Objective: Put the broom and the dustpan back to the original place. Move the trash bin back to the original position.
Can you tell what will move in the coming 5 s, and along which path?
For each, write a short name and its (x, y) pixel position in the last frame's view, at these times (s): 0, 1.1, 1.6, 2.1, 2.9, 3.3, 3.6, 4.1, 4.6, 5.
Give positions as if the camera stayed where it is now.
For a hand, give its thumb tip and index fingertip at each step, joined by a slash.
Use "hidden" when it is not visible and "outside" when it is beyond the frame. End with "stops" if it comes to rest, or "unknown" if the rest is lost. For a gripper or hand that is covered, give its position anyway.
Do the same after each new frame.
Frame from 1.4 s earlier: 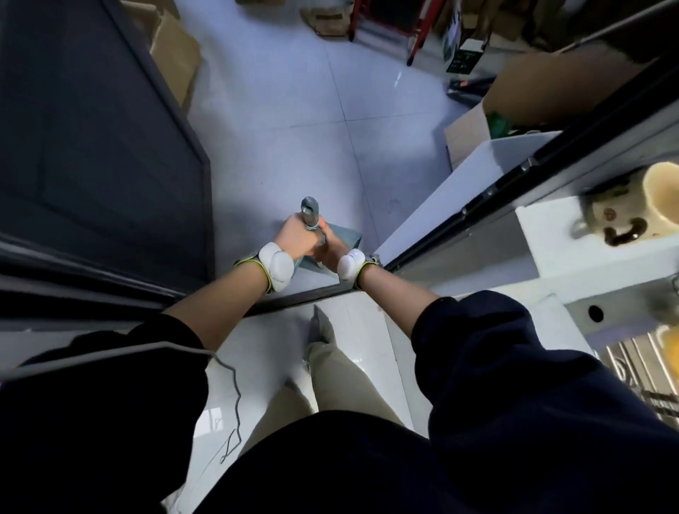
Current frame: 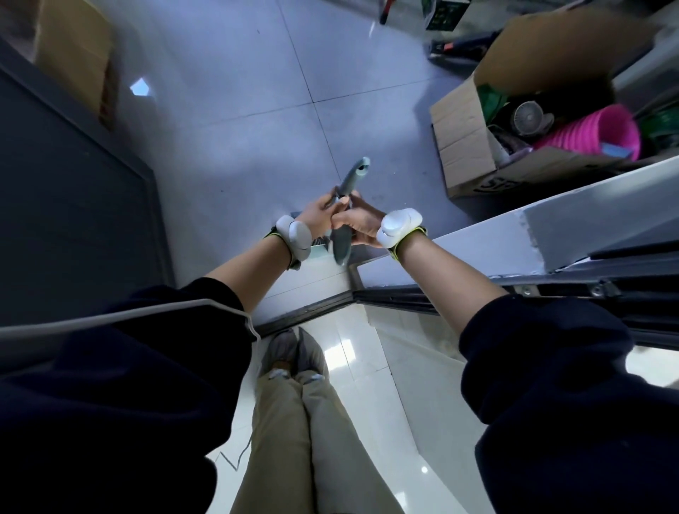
grey-blue broom: (335, 198) (414, 180) (413, 178) (416, 181) (416, 181) hidden hidden hidden hidden hidden
grey long-handled dustpan: (337, 246) (374, 229) (373, 229) (363, 241) (363, 241) (363, 241) (363, 241) hidden hidden hidden
left hand: (342, 203)/(345, 200) (379, 199)/(390, 198) (366, 206)/(377, 206) (340, 207)/(356, 211) (513, 490)/outside outside outside outside outside outside
right hand: (335, 225)/(332, 202) (453, 163)/(468, 161) (461, 155)/(480, 153) (416, 158)/(422, 156) (547, 503)/outside outside outside outside outside outside

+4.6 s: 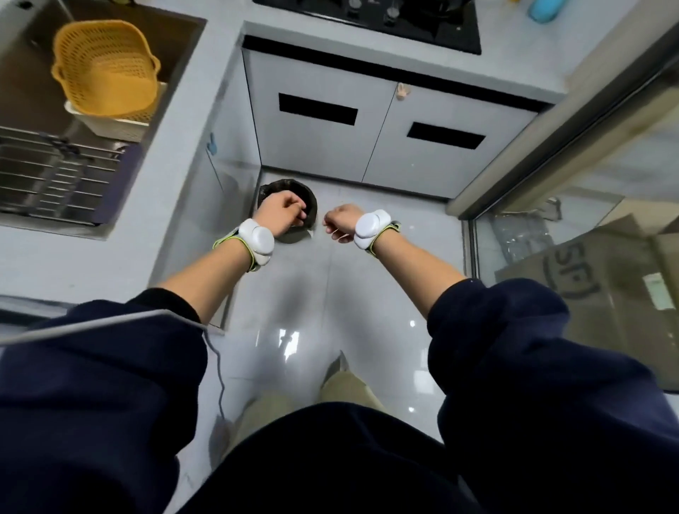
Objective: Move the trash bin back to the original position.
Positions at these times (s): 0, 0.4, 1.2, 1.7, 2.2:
trash bin with black liner: (287, 209) (287, 209) (287, 209) (288, 214) (287, 187)
left hand: (295, 207)/(303, 210) (302, 183)/(309, 179) (284, 219)/(280, 221) (282, 224)/(275, 229) (279, 197)/(274, 201)
right hand: (333, 219)/(330, 224) (332, 182)/(330, 181) (304, 212)/(310, 225) (305, 216)/(303, 216) (302, 192)/(302, 193)

